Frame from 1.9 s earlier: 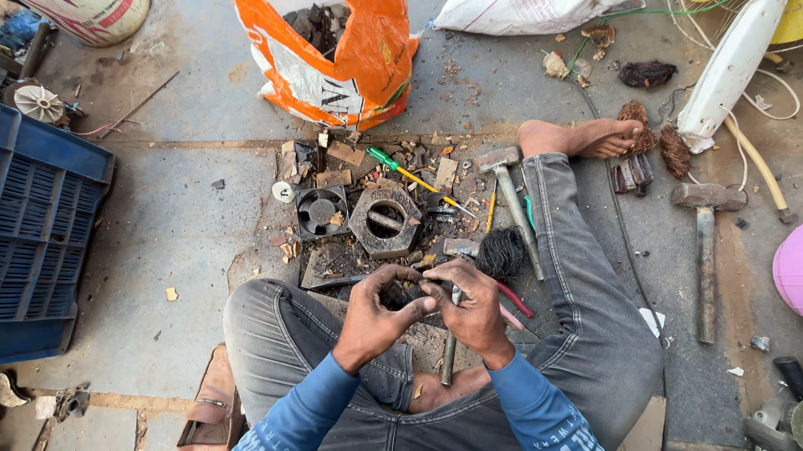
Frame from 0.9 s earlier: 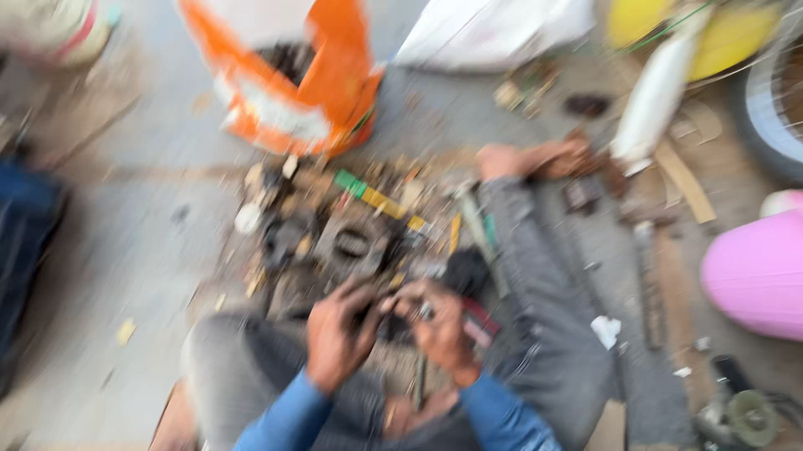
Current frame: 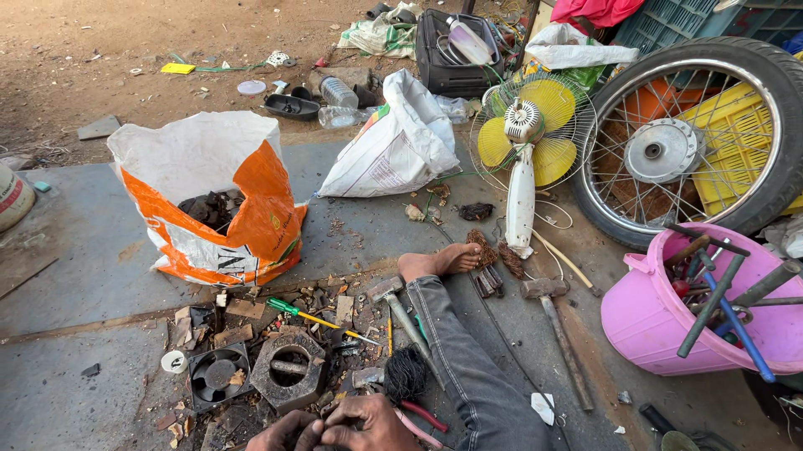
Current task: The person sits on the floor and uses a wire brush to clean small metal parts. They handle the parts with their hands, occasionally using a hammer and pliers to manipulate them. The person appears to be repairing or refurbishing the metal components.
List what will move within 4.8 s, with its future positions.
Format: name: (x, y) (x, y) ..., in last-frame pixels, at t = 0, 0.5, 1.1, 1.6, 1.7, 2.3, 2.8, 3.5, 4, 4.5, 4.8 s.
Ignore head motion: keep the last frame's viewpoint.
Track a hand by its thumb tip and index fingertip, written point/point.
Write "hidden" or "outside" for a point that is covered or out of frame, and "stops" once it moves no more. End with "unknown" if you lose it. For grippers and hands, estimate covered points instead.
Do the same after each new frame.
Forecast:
small black motor coil part: (315, 435) (311, 441) outside outside outside outside outside outside outside (305, 450) outside
left hand: (320, 422)/(317, 422) (329, 433)/(318, 417) (321, 439)/(324, 444) (330, 442)/(334, 440) (329, 441)/(334, 440) (316, 431)/(327, 437) (333, 450)/(312, 431) (321, 441)/(321, 438) (334, 450)/(318, 442) (319, 439)/(313, 439) (323, 450)/(326, 428)
right hand: (325, 436)/(328, 427) (331, 424)/(331, 429) (339, 421)/(336, 413) (337, 424)/(335, 421) (338, 423)/(336, 423) (336, 436)/(332, 424) (335, 436)/(333, 421) (334, 439)/(334, 423) (335, 437)/(338, 425) (337, 447)/(340, 433) (340, 440)/(344, 430)

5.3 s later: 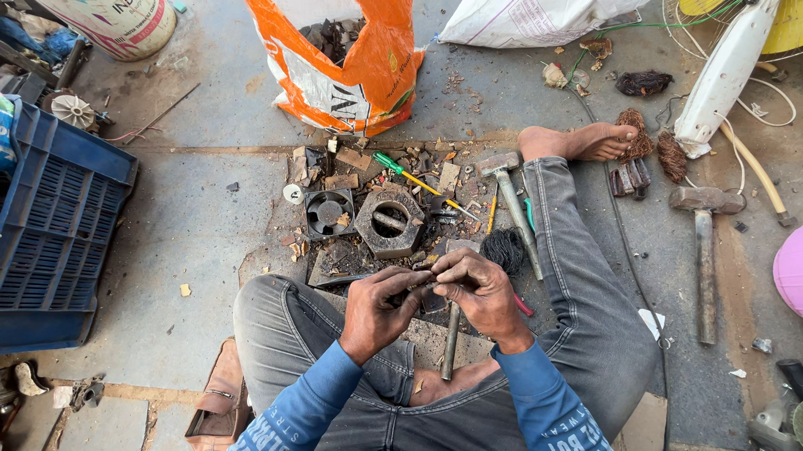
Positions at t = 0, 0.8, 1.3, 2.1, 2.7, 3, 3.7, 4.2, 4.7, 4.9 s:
small black motor coil part: (406, 297) (399, 289) (404, 295) (408, 309) (406, 307) (405, 312) (400, 308) (399, 307) (394, 311) (392, 306)
left hand: (428, 294)/(427, 272) (422, 289)/(422, 278) (420, 287)/(421, 281) (424, 286)/(423, 281) (409, 281)/(412, 271) (425, 297)/(426, 291) (405, 307)/(414, 298) (411, 298)/(409, 297) (415, 310)/(411, 309) (413, 307)/(406, 304)
right hand: (435, 291)/(441, 284) (429, 289)/(436, 277) (430, 297)/(432, 285) (436, 294)/(440, 290) (437, 286)/(436, 270) (436, 285)/(436, 281) (426, 302)/(426, 304) (419, 309)/(419, 297) (426, 288)/(425, 295) (423, 289)/(421, 290)

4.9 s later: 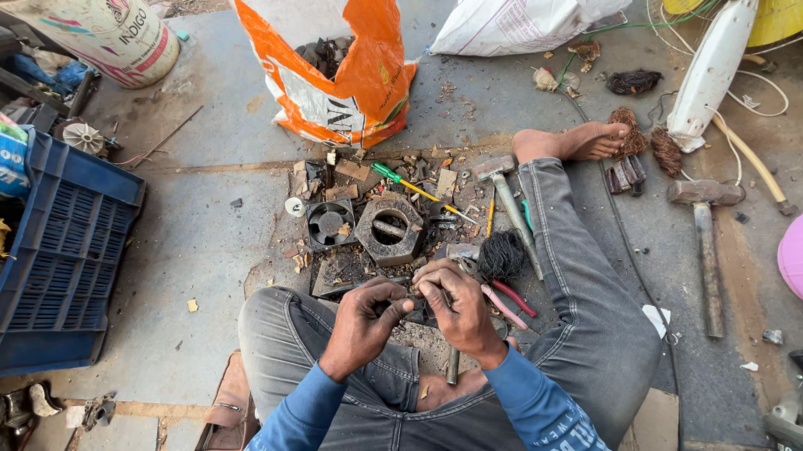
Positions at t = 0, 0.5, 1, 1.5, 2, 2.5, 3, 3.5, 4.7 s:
small black motor coil part: (394, 306) (389, 313) (391, 336) (385, 310) (384, 306) (387, 318) (386, 308) stops
left hand: (415, 305)/(408, 303) (411, 311)/(403, 309) (414, 332)/(407, 333) (402, 300)/(400, 309) (404, 296)/(402, 295) (405, 317)/(407, 304) (397, 309)/(398, 296) (400, 304)/(401, 307) (405, 307)/(402, 297)
right hand: (424, 287)/(422, 289) (430, 298)/(423, 287) (440, 294)/(431, 286) (416, 308)/(411, 296) (410, 304)/(414, 291) (415, 305)/(420, 307) (415, 302)/(412, 305) (411, 299)/(412, 291) (409, 299)/(414, 289)

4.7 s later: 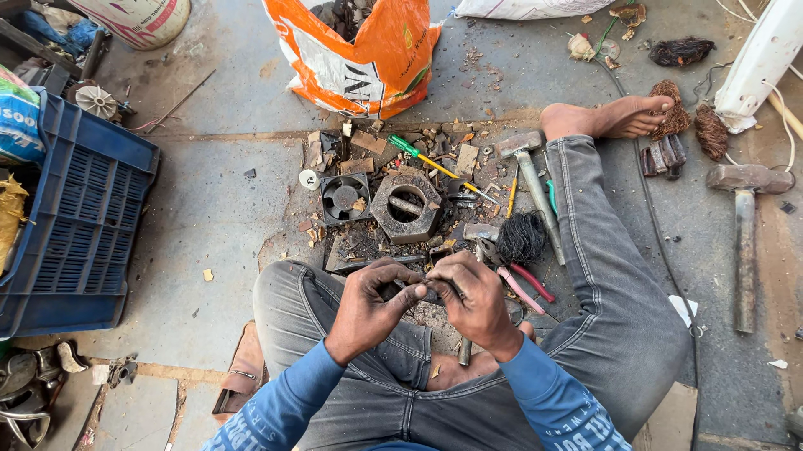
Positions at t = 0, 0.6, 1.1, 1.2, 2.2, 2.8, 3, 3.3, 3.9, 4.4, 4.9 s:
small black motor coil part: (404, 291) (407, 296) (398, 295) (398, 295) (396, 299) (405, 304) (390, 306) (390, 306) (377, 293) (361, 289) (391, 303)
left hand: (422, 291)/(419, 280) (403, 309)/(423, 289) (395, 307)/(414, 285) (397, 305)/(412, 284) (418, 299)/(417, 288) (423, 301)/(424, 301) (411, 302)/(410, 305) (406, 298)/(409, 302) (396, 276)/(397, 281) (384, 283)/(391, 279) (412, 301)/(413, 296)
right hand: (426, 283)/(432, 273) (427, 290)/(422, 295) (420, 309)/(421, 302) (417, 308)/(421, 298) (427, 293)/(426, 281) (440, 273)/(441, 273) (444, 272)/(439, 261) (426, 289)/(424, 286) (431, 331)/(426, 327) (444, 276)/(440, 264) (425, 298)/(428, 296)

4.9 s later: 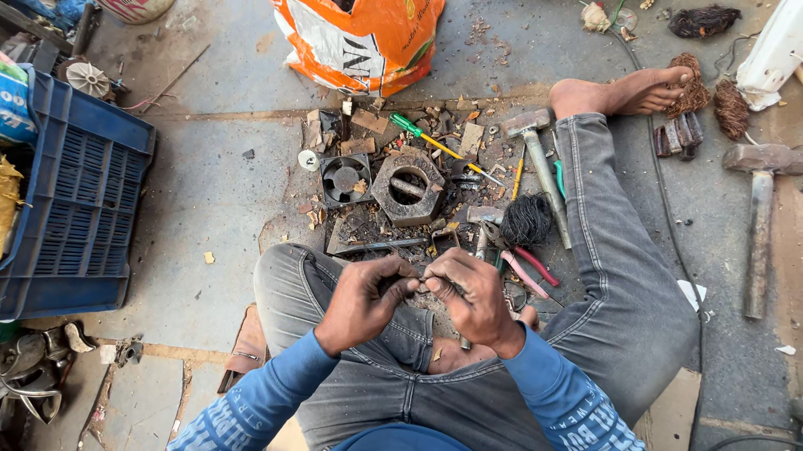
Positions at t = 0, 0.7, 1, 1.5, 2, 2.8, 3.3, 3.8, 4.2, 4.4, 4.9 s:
small black motor coil part: (394, 286) (393, 283) (378, 284) (346, 272) (359, 275) (338, 257) (345, 243) (363, 253) (389, 264) (364, 266) (307, 249)
thin wire strand: hidden hidden hidden hidden hidden (417, 250) (431, 241) (426, 255) (422, 266) (426, 253) hidden
left hand: (416, 284)/(417, 278) (399, 259)/(410, 266) (393, 281)/(400, 262) (349, 283)/(353, 245) (352, 280)/(357, 254) (342, 254)/(343, 234) (347, 242)/(348, 222) (368, 254)/(369, 229) (392, 272)/(388, 250) (372, 257)/(375, 256) (320, 239)/(324, 235)
right hand: (429, 280)/(432, 278) (436, 262)/(426, 257) (458, 244)/(451, 240) (529, 222)/(529, 198) (385, 325)/(378, 290) (472, 248)/(473, 240) (506, 233)/(512, 226) (416, 285)/(417, 246) (425, 274)/(431, 266) (443, 264)/(452, 259) (505, 238)/(519, 233)

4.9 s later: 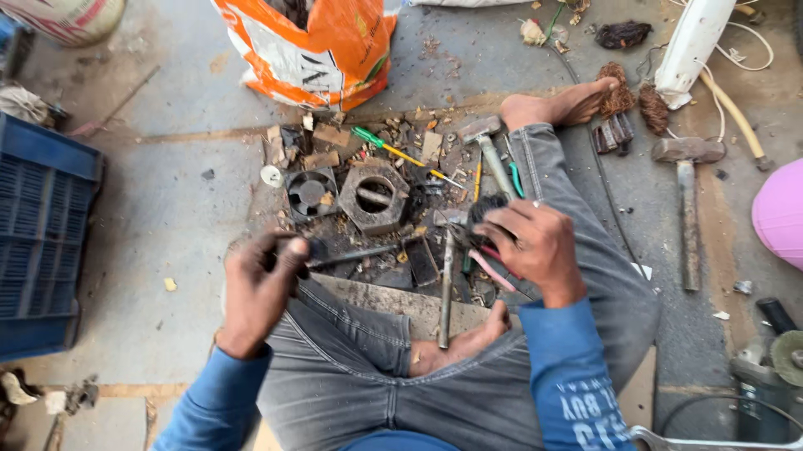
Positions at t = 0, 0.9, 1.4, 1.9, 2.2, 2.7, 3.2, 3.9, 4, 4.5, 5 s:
small black motor coil part: (289, 253) (377, 253) (379, 252) (345, 244) (334, 249) (372, 261) (291, 244) (348, 253) (336, 251) (273, 249) (293, 261)
left hand: (301, 241)/(304, 238) (357, 234)/(380, 257) (378, 246)/(376, 242) (350, 239)/(344, 232) (342, 232)/(341, 231) (370, 238)/(381, 243) (280, 224)/(302, 237) (333, 233)/(349, 247) (328, 231)/(343, 247) (248, 231)/(279, 231) (267, 245)/(294, 253)
right hand: (477, 226)/(489, 221) (389, 264)/(387, 227) (392, 255)/(396, 237) (427, 238)/(427, 225) (460, 218)/(453, 202) (419, 248)/(416, 231) (550, 175)/(542, 163) (401, 266)/(391, 242) (404, 257)/(397, 252) (540, 171)/(539, 177) (520, 197)/(528, 197)

